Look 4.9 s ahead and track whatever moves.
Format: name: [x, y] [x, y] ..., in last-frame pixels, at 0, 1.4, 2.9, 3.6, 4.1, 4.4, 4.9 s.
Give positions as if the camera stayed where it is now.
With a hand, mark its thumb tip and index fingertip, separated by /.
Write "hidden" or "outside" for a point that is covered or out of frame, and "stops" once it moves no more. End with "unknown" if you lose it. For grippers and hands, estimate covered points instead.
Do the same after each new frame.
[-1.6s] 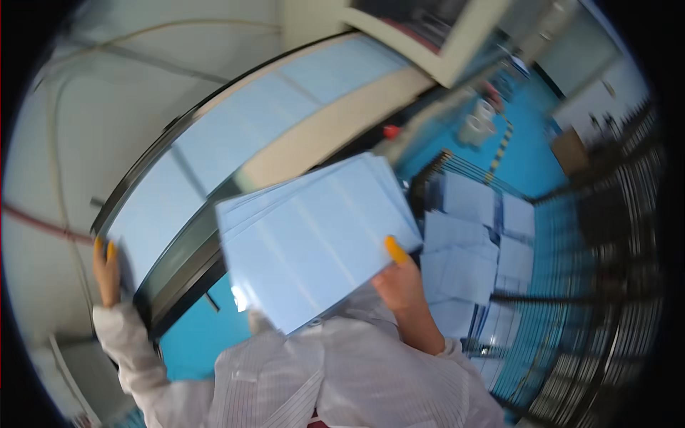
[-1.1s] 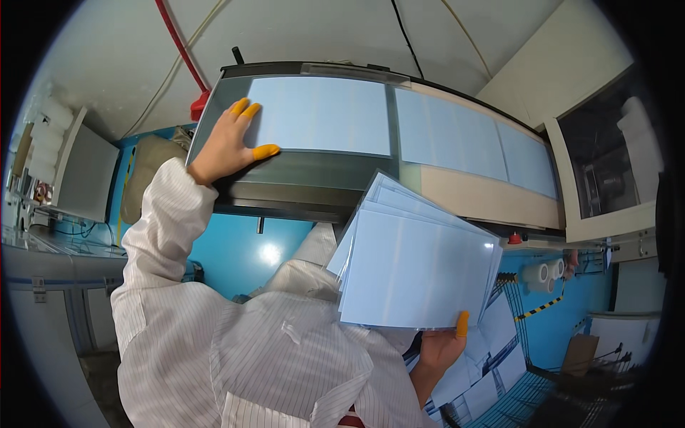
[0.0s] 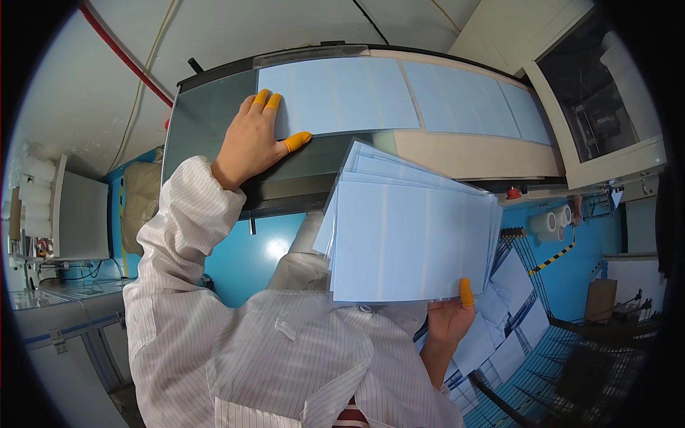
light blue sheet: [337, 96] [520, 116] stops
light blue sheet: hidden [406, 238] [302, 100] [348, 101] [387, 96] [393, 96] [501, 110]
left hand: [299, 135]/[273, 97] [336, 192]/[329, 178] [227, 75]/[225, 68] [276, 144]/[266, 111] [318, 132]/[305, 97] [333, 127]/[321, 92] [334, 176]/[337, 160]

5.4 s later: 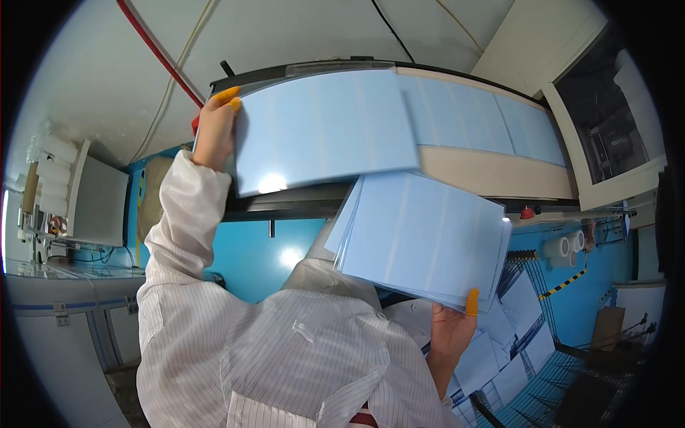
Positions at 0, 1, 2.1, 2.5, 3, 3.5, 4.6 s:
stack of light blue sheets: [423, 238] [422, 233] [421, 238] [412, 273] [419, 240] [420, 236] [415, 241]
light blue sheet: [323, 128] [372, 107] [435, 114] stops
light blue sheet: hidden hidden [425, 233] [407, 187] [312, 113] [333, 106] [486, 127]
left hand: [235, 105]/[239, 92] [320, 144]/[300, 109] [366, 186]/[356, 164] [301, 153]/[306, 125] [229, 113]/[230, 100] [288, 146]/[268, 108] [335, 134]/[334, 115]

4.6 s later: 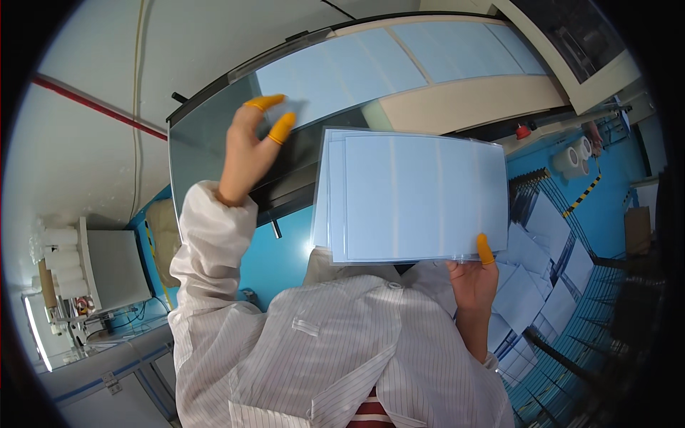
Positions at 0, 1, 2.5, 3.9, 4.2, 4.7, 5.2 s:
light blue sheet: [423, 198] [304, 124] [312, 83] [481, 42] stops
light blue sheet: hidden hidden hidden [405, 208] [298, 135] [267, 108] [284, 93]
left hand: [289, 120]/[282, 102] [194, 163]/[198, 142] [282, 137]/[249, 106] [320, 169]/[315, 158] [194, 143]/[199, 129] [196, 121]/[192, 111] [250, 155]/[221, 125]

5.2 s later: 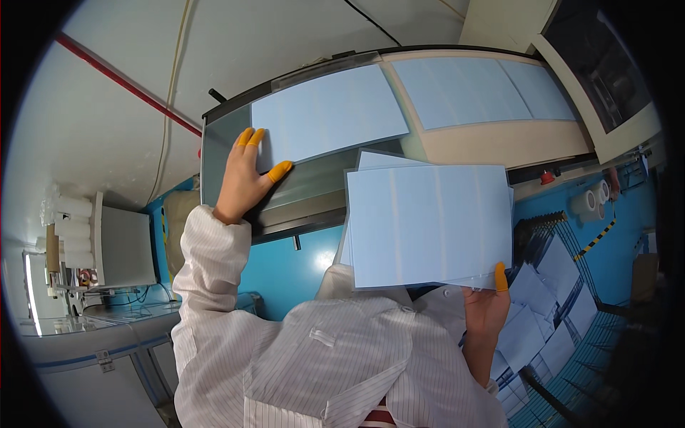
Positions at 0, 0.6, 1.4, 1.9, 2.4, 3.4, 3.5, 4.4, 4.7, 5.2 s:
light blue sheet: [330, 114] [369, 108] [448, 96] [448, 96] [448, 96] [448, 96] [448, 96] [448, 96] hidden hidden
light blue sheet: [428, 227] [420, 228] [430, 227] [303, 151] [301, 128] [347, 109] [351, 108] [454, 91] stops
light blue sheet: hidden hidden hidden [440, 226] [457, 215] [487, 215] [485, 215] [481, 236] [482, 180] [344, 95]
stack of light blue sheets: hidden hidden hidden hidden hidden hidden hidden [532, 329] [532, 329] [512, 312]
left hand: [285, 168]/[260, 134] [323, 154]/[303, 122] [351, 178]/[350, 164] [209, 160]/[216, 145] [226, 131]/[220, 122] [313, 155]/[283, 124] [318, 155]/[289, 122] [392, 177]/[404, 168] [417, 153]/[424, 146] [245, 139]/[254, 120]
right hand: [503, 271]/[492, 256] [501, 277]/[489, 260] [508, 280]/[497, 262] [510, 278]/[497, 260] [526, 278]/[517, 263] [539, 286]/[534, 269] [539, 288]/[533, 272] [519, 289]/[513, 269] [505, 329]/[503, 326] [496, 332]/[486, 337]

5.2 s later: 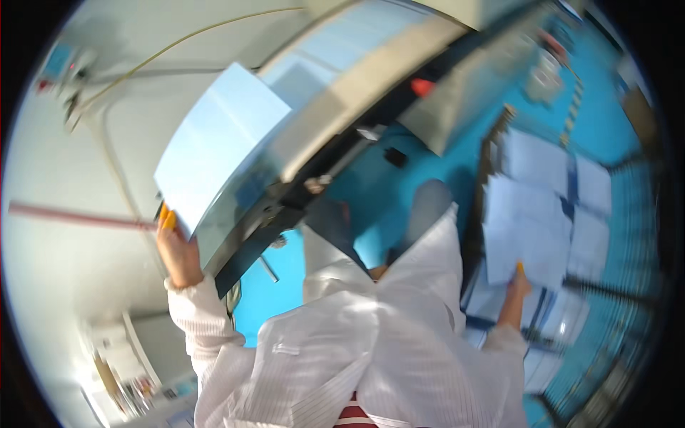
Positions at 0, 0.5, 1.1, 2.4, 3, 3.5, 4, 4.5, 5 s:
light blue sheet: [217, 144] [199, 186] [191, 176] [182, 134] stops
stack of light blue sheets: [524, 233] [532, 224] [475, 168] [285, 212] [314, 231] [313, 207] [349, 187] [324, 196] [291, 212]
light blue sheet: hidden hidden hidden [373, 188] [271, 182] [212, 198] [213, 177] [235, 149] [245, 136]
light blue sheet: hidden hidden hidden hidden hidden hidden [391, 186] [372, 191] [331, 212]
left hand: [169, 217]/[169, 201] [175, 232]/[171, 225] [215, 205]/[186, 198] [256, 202]/[245, 186] [185, 216]/[184, 201] [169, 226]/[165, 221] [208, 228]/[182, 215] [223, 199]/[195, 189] [211, 194]/[200, 188]
right hand: [521, 262]/[515, 271] [552, 251]/[548, 246] [509, 202]/[505, 191] [339, 260]/[342, 259] [358, 246]/[355, 241] [395, 236]/[386, 226] [426, 208]/[410, 205] [405, 227]/[396, 221] [366, 251]/[367, 252]

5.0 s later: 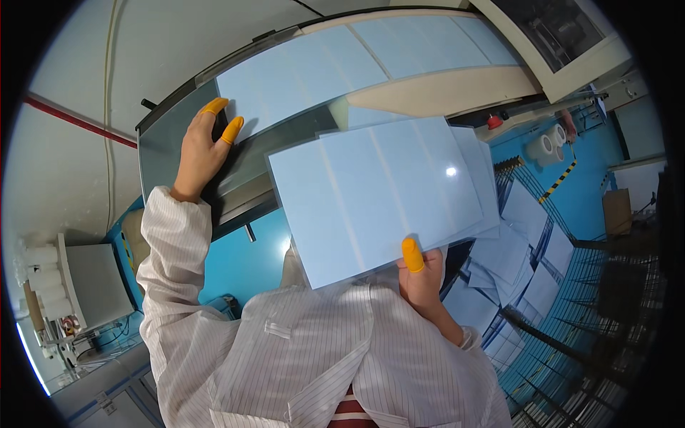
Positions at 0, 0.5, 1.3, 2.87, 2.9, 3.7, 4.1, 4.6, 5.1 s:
stack of light blue sheets: [383, 195] [380, 191] [432, 188] [444, 189] [445, 190] [390, 178] [413, 181] [442, 173] [438, 165]
light blue sheet: [300, 78] [461, 37] stops
light blue sheet: [375, 198] [357, 195] [201, 135] [293, 79] [296, 77] [365, 50] stops
light blue sheet: hidden hidden hidden hidden hidden [382, 182] [272, 142] [230, 113] [244, 102]
left hand: [235, 127]/[220, 115] [270, 178]/[274, 166] [139, 169]/[139, 157] [250, 130]/[222, 109] [248, 128]/[223, 108] [285, 175]/[285, 166] [173, 176]/[178, 158] [163, 144]/[158, 135] [216, 158]/[184, 135]
right hand: [407, 248]/[406, 249] [391, 250]/[390, 238] [445, 240]/[434, 221] [457, 240]/[452, 222] [456, 241]/[452, 223] [368, 243]/[359, 240] [380, 232]/[361, 244] [436, 230]/[418, 242] [436, 223]/[426, 229]

